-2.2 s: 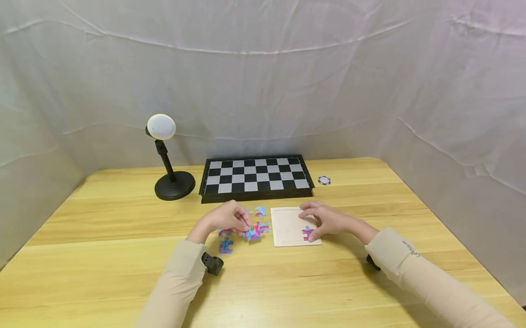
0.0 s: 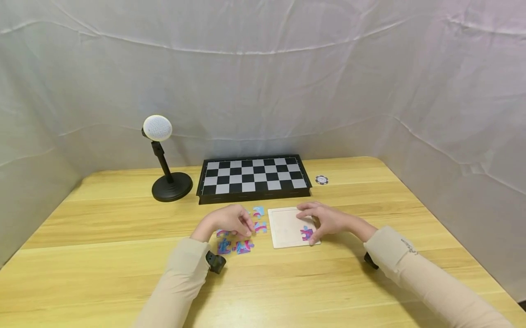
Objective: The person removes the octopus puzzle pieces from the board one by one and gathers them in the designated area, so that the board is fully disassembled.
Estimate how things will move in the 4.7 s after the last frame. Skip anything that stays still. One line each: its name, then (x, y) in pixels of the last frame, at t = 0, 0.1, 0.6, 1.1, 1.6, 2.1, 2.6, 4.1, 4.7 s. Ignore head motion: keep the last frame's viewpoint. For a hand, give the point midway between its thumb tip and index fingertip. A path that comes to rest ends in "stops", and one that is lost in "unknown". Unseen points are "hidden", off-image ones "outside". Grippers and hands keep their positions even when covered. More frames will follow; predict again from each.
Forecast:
purple and pink corner puzzle piece: (307, 233) (307, 233) (307, 233) (307, 233) (307, 233) (307, 233) (306, 234) (287, 234) (270, 236)
left hand: (253, 234) (256, 234) (275, 231) (293, 230) (300, 229) (303, 229) (302, 228) (284, 225) (268, 228)

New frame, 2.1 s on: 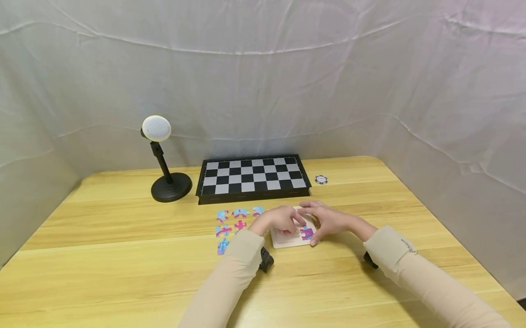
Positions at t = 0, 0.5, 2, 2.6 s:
purple and pink corner puzzle piece: (307, 233) (306, 233) (287, 234) (270, 235)
left hand: (302, 229) (302, 227) (284, 225) (267, 228)

